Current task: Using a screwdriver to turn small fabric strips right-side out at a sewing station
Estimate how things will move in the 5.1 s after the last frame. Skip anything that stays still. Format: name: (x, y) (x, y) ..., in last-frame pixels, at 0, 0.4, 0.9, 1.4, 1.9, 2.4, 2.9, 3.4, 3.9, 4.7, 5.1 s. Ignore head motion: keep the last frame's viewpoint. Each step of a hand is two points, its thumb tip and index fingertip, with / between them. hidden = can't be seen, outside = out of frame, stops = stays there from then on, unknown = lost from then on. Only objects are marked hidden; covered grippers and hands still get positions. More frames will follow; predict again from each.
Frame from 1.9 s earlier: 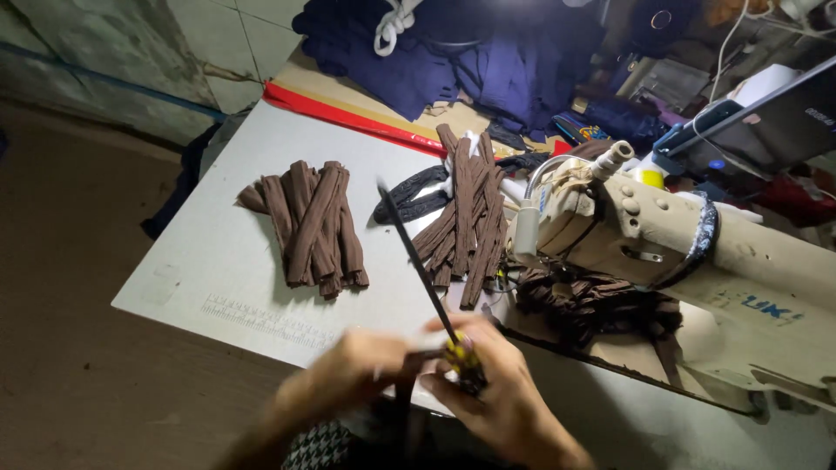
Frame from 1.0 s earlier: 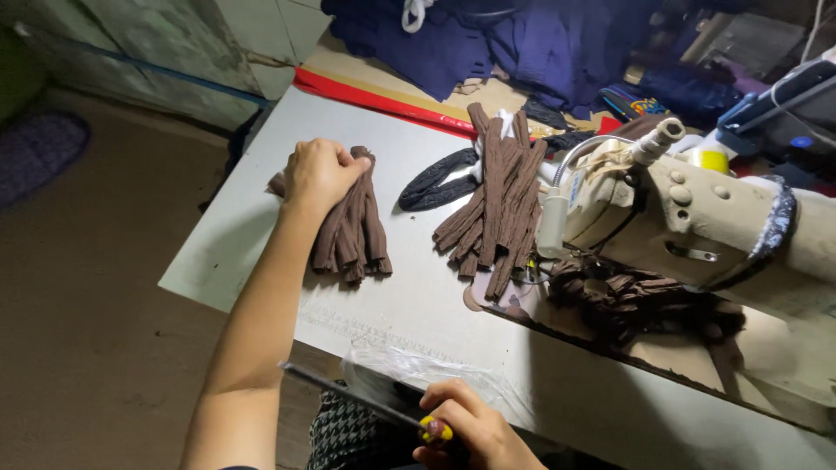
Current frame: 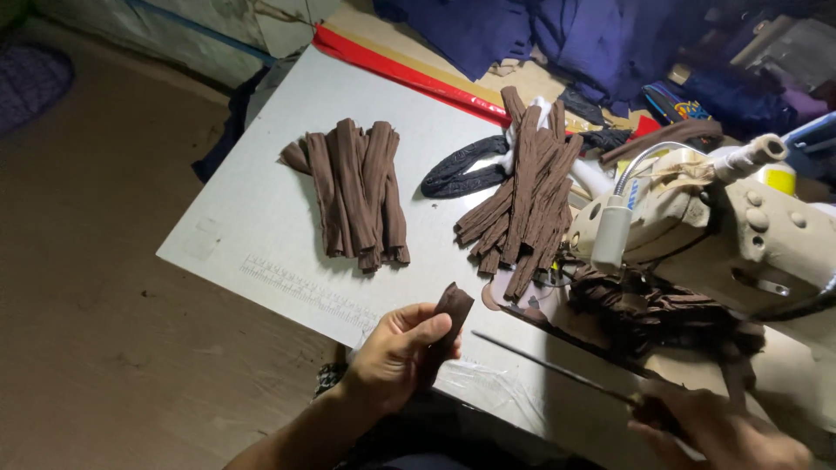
screwdriver with yellow and black handle: (590, 384) (596, 374) (595, 372) (597, 377) (614, 382) (615, 390) (617, 404) (601, 385) (538, 348) (473, 351) (483, 350)
brown fabric strip: (441, 333) (451, 332) (455, 334) (456, 335) (463, 339) (474, 367) (483, 382) (484, 354) (438, 252) (445, 261) (474, 277)
left hand: (446, 321)/(454, 319) (458, 325)/(463, 296) (461, 320)/(459, 294) (461, 325)/(461, 303) (469, 342)/(474, 314) (492, 377)/(505, 357) (486, 382)/(495, 373) (476, 362)/(500, 346) (424, 276)/(445, 288) (459, 273)/(492, 281) (485, 295)/(511, 309)
right hand: (640, 417)/(648, 384) (652, 428)/(658, 385) (653, 424)/(652, 392) (654, 425)/(663, 376) (693, 409)/(700, 364) (670, 392)/(685, 362) (671, 412)/(682, 377) (661, 430)/(676, 380) (555, 384)/(560, 361) (491, 384)/(470, 399) (493, 380)/(468, 393)

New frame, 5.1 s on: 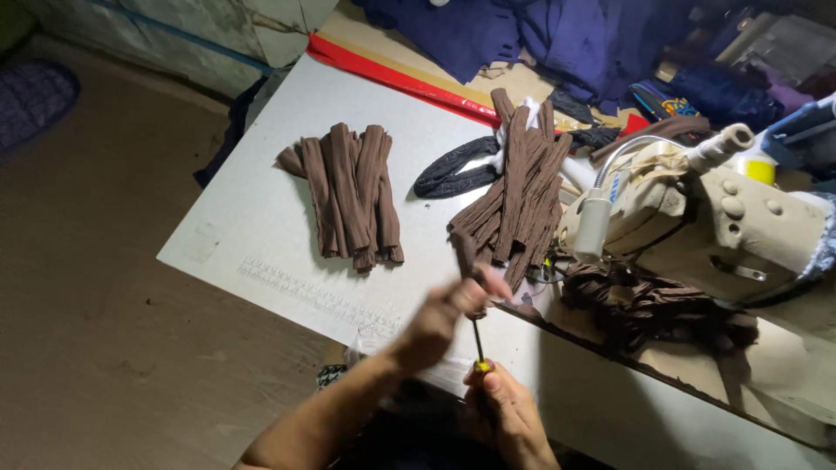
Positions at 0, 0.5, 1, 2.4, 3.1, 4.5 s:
screwdriver with yellow and black handle: (478, 342) (469, 347) (480, 347) (497, 312) (418, 426) (524, 346)
brown fabric strip: (469, 272) (454, 265) (457, 263) (452, 391) (540, 175) (540, 175)
left hand: (477, 285)/(503, 298) (438, 262)/(480, 279) (457, 283)/(489, 292) (332, 419)/(338, 423) (506, 141)/(522, 116) (410, 293)/(407, 274)
right hand: (488, 371)/(465, 384) (486, 384)/(461, 397) (495, 380)/(473, 384) (472, 382)/(494, 386) (473, 441)/(477, 445) (569, 382)/(580, 352)

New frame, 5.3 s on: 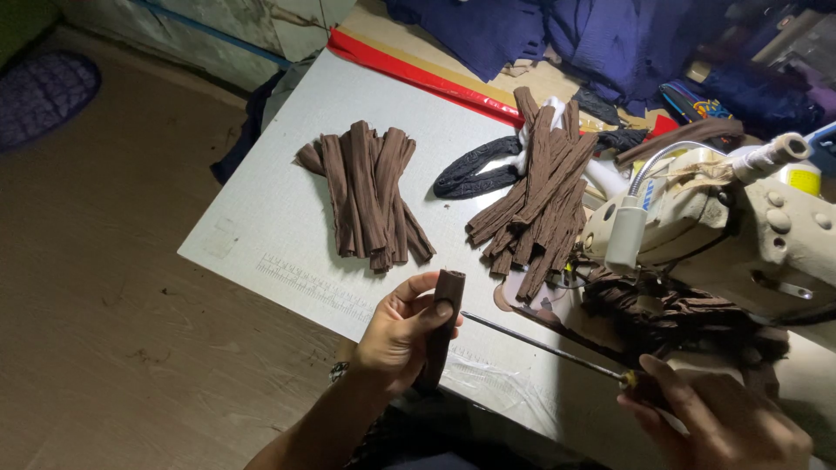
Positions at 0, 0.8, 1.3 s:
screwdriver with yellow and black handle: (575, 360) (622, 389) (626, 410)
brown fabric strip: (440, 329) (477, 352) (500, 375)
left hand: (448, 312)/(441, 281) (484, 356)/(437, 333) (495, 379)/(505, 378)
right hand: (628, 384)/(648, 354) (690, 403)/(713, 385) (686, 444)/(704, 420)

